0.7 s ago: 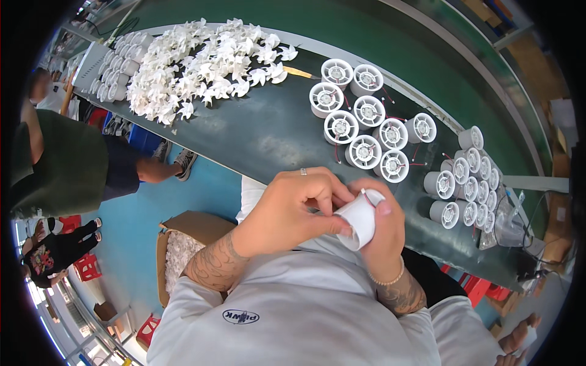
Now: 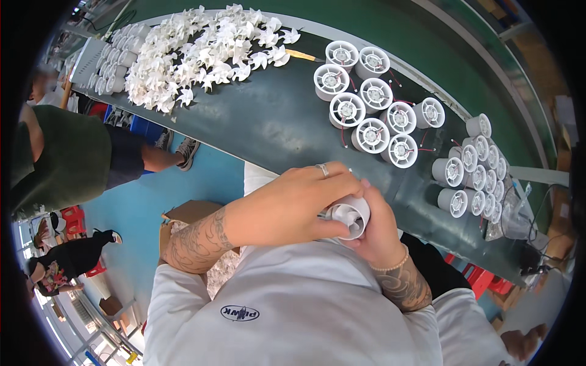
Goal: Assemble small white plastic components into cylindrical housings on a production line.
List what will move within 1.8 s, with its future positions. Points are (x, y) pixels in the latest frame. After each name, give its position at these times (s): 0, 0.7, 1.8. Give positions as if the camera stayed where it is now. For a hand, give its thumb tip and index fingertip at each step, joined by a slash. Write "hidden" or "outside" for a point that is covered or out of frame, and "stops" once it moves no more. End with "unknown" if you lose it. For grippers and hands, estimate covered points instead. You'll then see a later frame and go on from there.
white cylindrical fan housing with impeller: (349, 217) (361, 200) (407, 194)
left hand: (344, 228)/(352, 200) (352, 198)/(362, 179) (292, 119)/(288, 100)
right hand: (365, 183)/(333, 193) (379, 166)/(351, 175) (401, 198)/(415, 172)

